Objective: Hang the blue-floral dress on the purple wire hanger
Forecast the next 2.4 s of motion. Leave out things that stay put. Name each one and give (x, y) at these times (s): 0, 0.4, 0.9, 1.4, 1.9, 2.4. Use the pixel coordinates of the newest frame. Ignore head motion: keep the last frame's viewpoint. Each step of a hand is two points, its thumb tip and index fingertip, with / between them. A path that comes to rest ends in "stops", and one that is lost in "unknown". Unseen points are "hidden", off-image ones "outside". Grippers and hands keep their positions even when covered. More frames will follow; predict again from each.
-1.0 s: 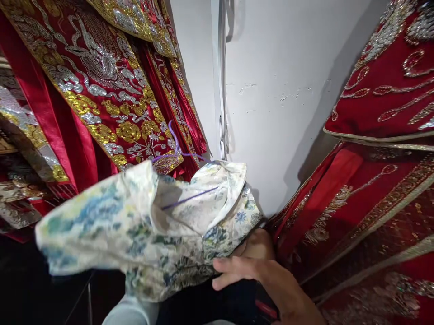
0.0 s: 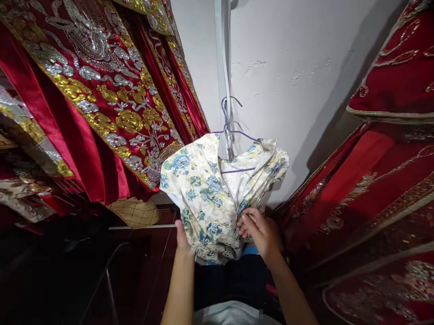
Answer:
blue-floral dress: (218, 197) (218, 192) (219, 192) (219, 189) (221, 191) (224, 185)
right hand: (242, 214)/(241, 216) (235, 210)/(237, 219) (241, 212)/(246, 222) (235, 208)/(236, 210) (247, 210)/(250, 217) (234, 219)/(238, 226)

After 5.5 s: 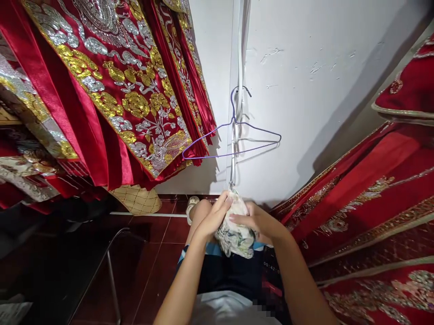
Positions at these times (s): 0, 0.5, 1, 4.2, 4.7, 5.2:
blue-floral dress: (235, 229) (226, 195) (226, 194) (233, 175) (235, 186) (230, 183)
purple wire hanger: (233, 132) (233, 132) (243, 135) (248, 115) (245, 129) (248, 128)
left hand: (234, 199)/(239, 201) (203, 201)/(195, 205) (192, 175)/(191, 186) (208, 186)/(206, 181) (224, 212)/(216, 199) (233, 217)/(227, 209)
right hand: (230, 220)/(231, 220) (241, 159)/(237, 153) (250, 162)/(252, 165) (303, 143)/(296, 148) (306, 189)/(305, 185) (242, 210)/(252, 225)

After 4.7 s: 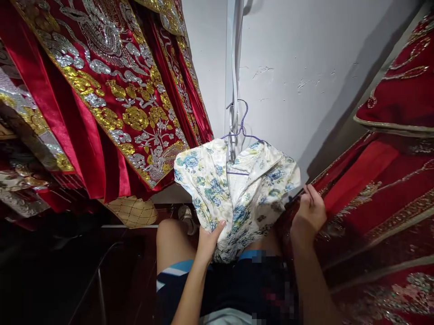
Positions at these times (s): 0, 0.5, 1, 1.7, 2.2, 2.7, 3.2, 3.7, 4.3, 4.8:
blue-floral dress: (234, 194) (229, 191) (229, 186) (233, 186) (240, 191) (243, 183) (247, 192) (241, 236) (237, 225) (226, 209)
purple wire hanger: (241, 139) (245, 139) (245, 139) (245, 139) (245, 139) (235, 143) (228, 144) (238, 142) stops
left hand: (223, 221)/(214, 207) (232, 226)/(226, 217) (232, 225)/(226, 216) (240, 223)/(240, 228) (240, 152)/(241, 156) (189, 180)/(192, 173) (213, 198)/(213, 202) (239, 210)/(241, 212) (207, 231)/(201, 240) (189, 202)/(187, 212)
right hand: (303, 195)/(301, 191) (242, 218)/(252, 234) (243, 222)/(240, 234) (242, 151)/(238, 157) (241, 162)/(239, 171) (245, 203)/(242, 212) (258, 214)/(258, 226) (248, 205)/(230, 217) (256, 185)/(249, 175) (250, 174)/(247, 176)

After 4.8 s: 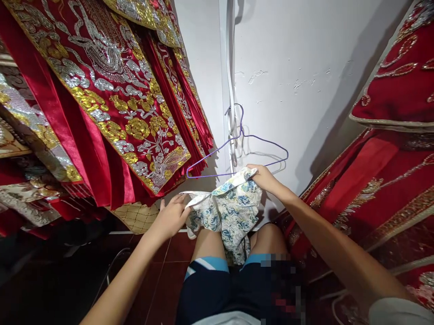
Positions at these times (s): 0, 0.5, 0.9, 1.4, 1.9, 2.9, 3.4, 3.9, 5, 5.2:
blue-floral dress: (229, 212) (238, 210) (241, 197) (240, 197) (238, 196) (169, 226) (219, 205) (227, 199) (233, 188) (234, 189)
purple wire hanger: (239, 146) (250, 147) (242, 141) (240, 140) (238, 138) hidden hidden (237, 142) (232, 142) (232, 142)
left hand: (192, 206)/(191, 216) (215, 161)/(215, 167) (213, 159)/(207, 165) unknown
right hand: (251, 176)/(249, 178) (260, 182)/(260, 186) (280, 161)/(279, 147) unknown

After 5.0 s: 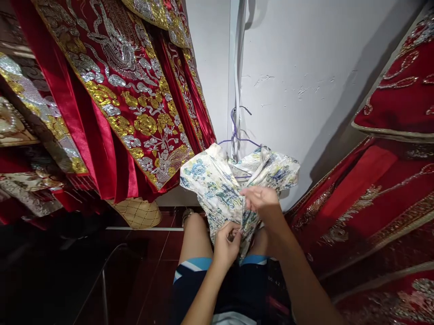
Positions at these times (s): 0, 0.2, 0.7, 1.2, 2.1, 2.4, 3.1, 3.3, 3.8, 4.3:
blue-floral dress: (234, 188) (235, 188) (239, 195) (234, 184) (252, 192) (254, 206) (247, 249) (244, 235) (221, 208) (231, 210)
purple wire hanger: (236, 143) (236, 143) (236, 143) (236, 143) (234, 151) (223, 147) (233, 146) (233, 146) (233, 146) (240, 151)
left hand: (242, 229)/(242, 234) (248, 231)/(249, 236) (237, 169)/(236, 152) (182, 143)/(187, 147) (218, 203)/(217, 208) (230, 200)/(231, 205) (237, 247)/(222, 251) (217, 239)/(202, 241) (193, 203)/(183, 204) (202, 173)/(203, 176)
right hand: (240, 190)/(241, 197) (243, 161)/(243, 169) (249, 159)/(248, 167) (238, 188)/(240, 196) (263, 210)/(264, 219) (260, 220)/(263, 229) unknown

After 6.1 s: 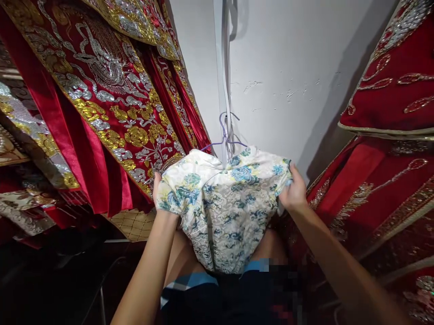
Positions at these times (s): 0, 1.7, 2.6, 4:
blue-floral dress: (227, 200) (233, 191) (230, 200) (231, 193)
purple wire hanger: (225, 144) (253, 135) (235, 150) (235, 150)
left hand: (158, 169)/(177, 163) (203, 201)/(204, 197) (231, 233)/(227, 225) (245, 238)/(244, 242)
right hand: (293, 158)/(284, 154) (303, 162)/(298, 166) (238, 225)/(241, 230) (243, 162)/(242, 167)

